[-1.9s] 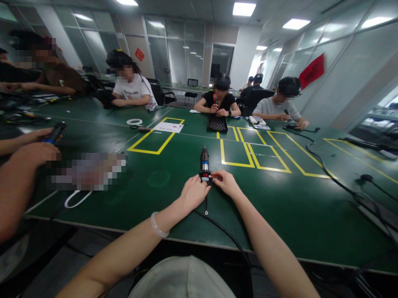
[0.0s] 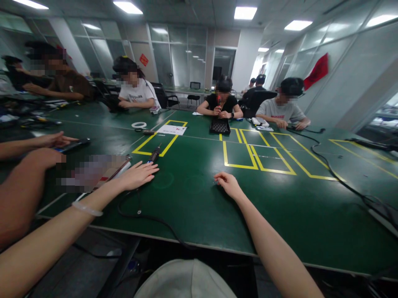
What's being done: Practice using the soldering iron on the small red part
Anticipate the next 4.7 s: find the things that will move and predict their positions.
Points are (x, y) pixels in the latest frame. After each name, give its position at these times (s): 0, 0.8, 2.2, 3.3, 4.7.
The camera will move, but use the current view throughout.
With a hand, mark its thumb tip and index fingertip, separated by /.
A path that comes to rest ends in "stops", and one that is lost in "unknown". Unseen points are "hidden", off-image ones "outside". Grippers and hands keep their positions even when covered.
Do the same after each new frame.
left hand: (154, 177)/(159, 171) (148, 170)/(144, 170) (214, 179)/(215, 176) (213, 181)/(213, 179) (151, 183)/(149, 184)

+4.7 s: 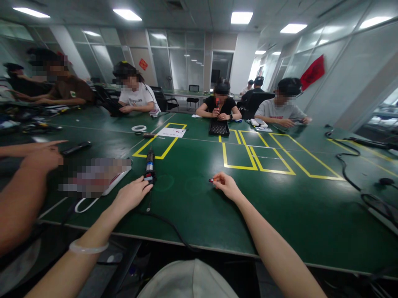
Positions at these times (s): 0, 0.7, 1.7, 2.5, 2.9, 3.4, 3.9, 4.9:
black corded soldering tool: (150, 168) (200, 170) (210, 170) (206, 165) (172, 166) (142, 160) (142, 161) (142, 164)
left hand: (152, 186)/(150, 186) (204, 191)/(200, 192) (214, 187)/(209, 190) (214, 180)/(213, 181) (177, 180)/(180, 178) (144, 173)/(147, 169) (144, 171)/(139, 170) (215, 183)/(218, 179)
right hand: (214, 182)/(214, 180) (216, 182)/(215, 179) (224, 181)/(219, 178) (224, 181)/(219, 179) (223, 180)/(218, 179) (223, 180)/(218, 180) (222, 181)/(218, 181) (215, 179)/(216, 181)

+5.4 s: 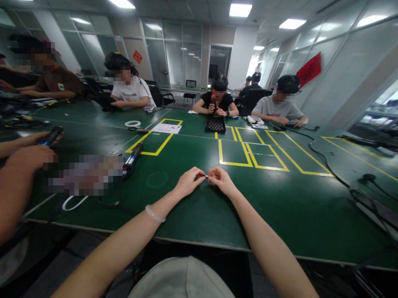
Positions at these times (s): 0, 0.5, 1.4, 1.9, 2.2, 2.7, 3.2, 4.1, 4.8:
black corded soldering tool: (131, 161) (131, 161) (131, 161) (131, 161) (131, 161) (135, 161) (157, 163) (202, 166) (202, 166)
left hand: (205, 178)/(206, 177) (205, 179)/(206, 177) (206, 178)/(202, 183) (178, 168)/(179, 169) (122, 170)/(117, 171) (132, 179)/(126, 179) (169, 179)/(166, 178) (209, 189)/(205, 189) (208, 189)/(204, 189)

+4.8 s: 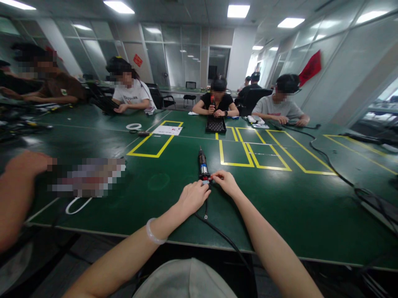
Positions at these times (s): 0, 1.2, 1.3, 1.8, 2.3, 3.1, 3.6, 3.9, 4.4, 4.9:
black corded soldering tool: (203, 167) (182, 165) (173, 164) (139, 163) (136, 163) stops
left hand: (210, 191)/(206, 191) (189, 180)/(188, 183) (180, 181)/(180, 182) (139, 177)/(145, 172) (137, 179)/(134, 172) (208, 175)/(209, 171) (210, 182)/(209, 175) (207, 179)/(207, 177) (199, 176)/(201, 166) (121, 188)/(114, 185)

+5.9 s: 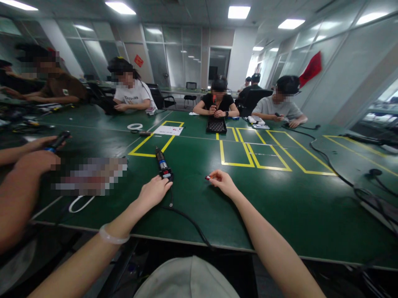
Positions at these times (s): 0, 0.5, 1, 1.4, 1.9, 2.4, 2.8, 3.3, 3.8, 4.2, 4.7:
black corded soldering tool: (163, 165) (202, 165) (204, 167) (205, 167) (205, 167) (204, 162) (179, 163) (144, 161) (141, 162) (142, 159) (142, 163)
small red part: (208, 178) (213, 173) (213, 174) (212, 177) (211, 177) hidden hidden hidden hidden hidden (201, 172)
left hand: (172, 182)/(169, 186) (208, 187)/(204, 188) (211, 189)/(207, 190) (211, 189)/(207, 189) (209, 184)/(204, 185) (214, 176)/(214, 179) (185, 179)/(187, 179) (145, 174)/(149, 171) (145, 174)/(140, 170) (146, 174)/(152, 170) (202, 176)/(202, 170)
right hand: (209, 180)/(210, 177) (215, 174)/(215, 172) (215, 175)/(217, 174) (214, 178)/(213, 176) (218, 176)/(214, 174) (219, 175)/(216, 174) (218, 176)/(215, 173) (216, 177)/(213, 173) stops

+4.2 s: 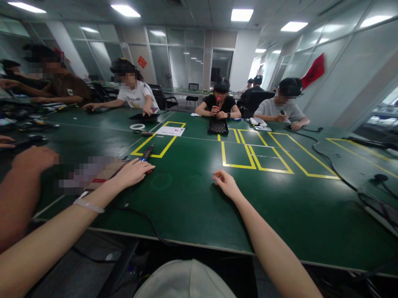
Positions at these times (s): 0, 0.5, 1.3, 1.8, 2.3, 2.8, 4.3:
small red part: hidden (202, 173) (210, 174) (213, 178) (212, 179) (212, 178) (209, 181)
left hand: (148, 174)/(154, 170) (203, 177)/(204, 172) (210, 177)/(211, 175) (212, 176)/(210, 183) (213, 180)/(210, 184) (211, 179)/(212, 179) (138, 183)/(131, 188)

